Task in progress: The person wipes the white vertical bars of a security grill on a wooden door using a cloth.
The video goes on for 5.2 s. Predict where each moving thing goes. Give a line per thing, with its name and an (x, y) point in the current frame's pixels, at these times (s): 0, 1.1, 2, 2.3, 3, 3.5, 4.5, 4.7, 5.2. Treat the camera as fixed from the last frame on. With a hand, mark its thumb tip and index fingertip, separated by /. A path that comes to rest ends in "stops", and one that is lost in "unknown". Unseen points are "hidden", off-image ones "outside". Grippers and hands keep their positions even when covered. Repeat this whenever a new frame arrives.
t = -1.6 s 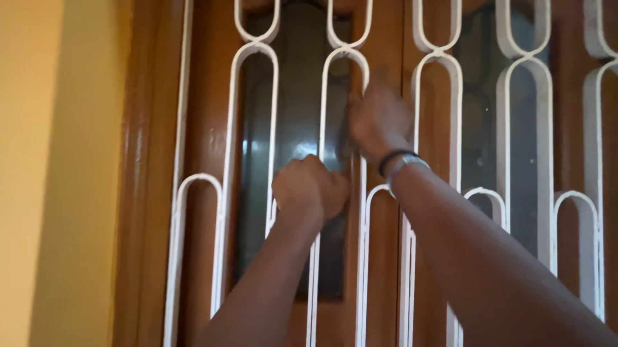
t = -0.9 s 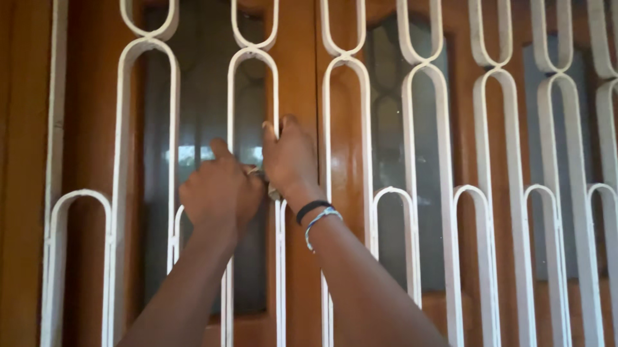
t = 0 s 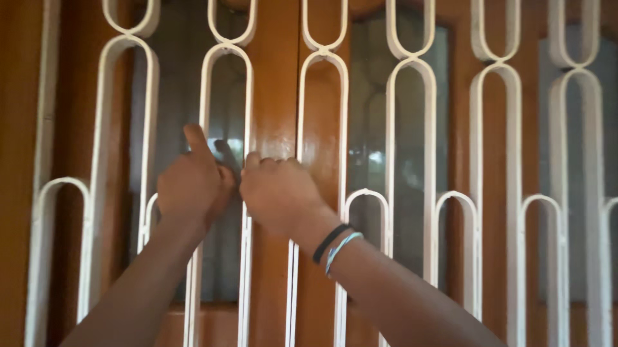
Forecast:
small grey-green cloth: hidden hidden (302, 140) (307, 168) (296, 153) (305, 94) hidden hidden (352, 131)
left hand: (220, 167)/(190, 135) (233, 166)/(198, 124) (300, 147)/(297, 133) (305, 180)/(294, 162) (300, 176)/(306, 150) (330, 128)/(320, 124) (317, 180)/(329, 174) (349, 122)/(350, 99) (352, 138)/(343, 123)
right hand: (253, 185)/(261, 180) (286, 184)/(271, 161) (378, 112)/(389, 108) (381, 105)/(373, 131) (374, 117)/(374, 137) (378, 120)/(377, 135) (377, 131)/(379, 140) stops

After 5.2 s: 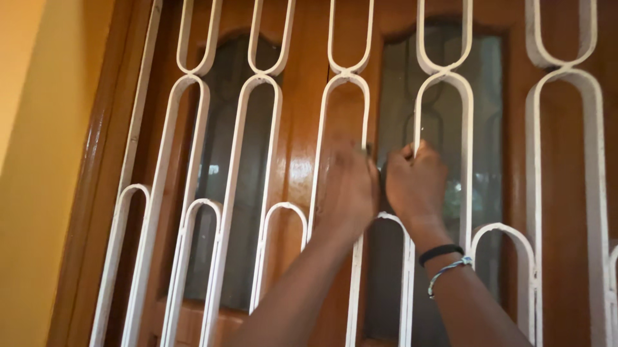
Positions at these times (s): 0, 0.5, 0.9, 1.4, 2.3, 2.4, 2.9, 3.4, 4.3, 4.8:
small grey-green cloth: (368, 151) (371, 142) (374, 155) (372, 171) hidden hidden hidden hidden hidden hidden
left hand: (368, 159)/(358, 143) (363, 149)/(360, 138) (363, 165)/(361, 151) (361, 166)/(362, 181) (445, 77)/(408, 58) (437, 83)/(415, 70) (424, 123)/(409, 118) (420, 130)/(398, 91) (420, 125)/(413, 85) (430, 194)/(414, 162)
right hand: (397, 150)/(401, 160) (403, 140)/(401, 162) (404, 138)/(402, 159) (409, 134)/(405, 160) (399, 176)/(412, 157) (430, 197)/(429, 182) (521, 156)/(536, 153) (523, 159)/(535, 158) (532, 163)/(537, 164) (535, 169)/(534, 168)

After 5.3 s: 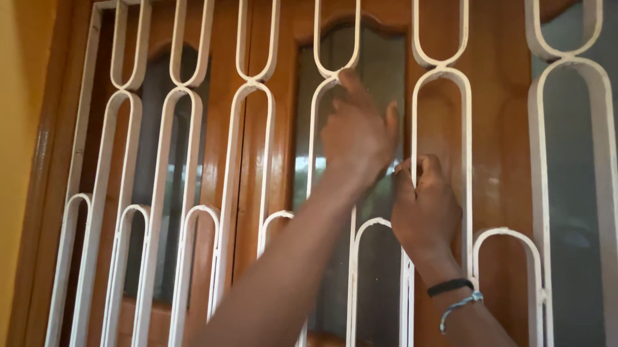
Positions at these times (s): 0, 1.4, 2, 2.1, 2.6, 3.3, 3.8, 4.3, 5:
small grey-green cloth: hidden hidden hidden hidden (360, 195) (375, 174) (389, 156) (413, 130) hidden
left hand: (384, 108)/(337, 67) (361, 187)/(342, 153) (355, 198)/(350, 184) (355, 197)/(349, 182) (359, 195)/(353, 188) (378, 200)/(345, 172) (403, 157)/(369, 127) (411, 106)/(366, 98) (358, 182)/(342, 152)
right hand: (403, 167)/(406, 166) (403, 172)/(408, 173) (401, 173)/(406, 173) (402, 174)/(405, 174) (401, 174)/(408, 174) (402, 174)/(408, 175) (378, 193)/(406, 158) (414, 146)/(417, 103) (394, 178)/(401, 160)

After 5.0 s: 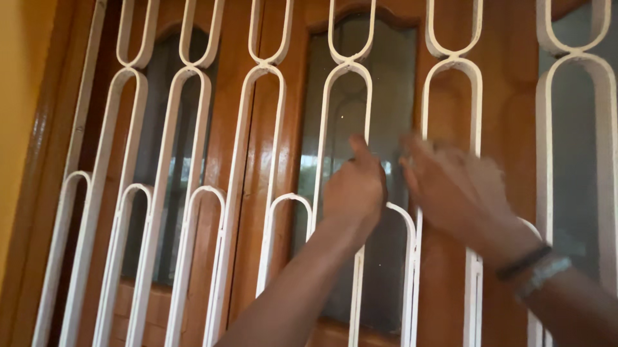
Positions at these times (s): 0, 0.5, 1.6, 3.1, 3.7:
small grey-green cloth: hidden hidden (430, 260) hidden outside
left hand: (369, 168)/(354, 138) (369, 177)/(357, 153) (369, 185)/(360, 178) outside outside
right hand: (407, 163)/(414, 146) (408, 199)/(420, 189) (453, 291)/(425, 257) outside outside

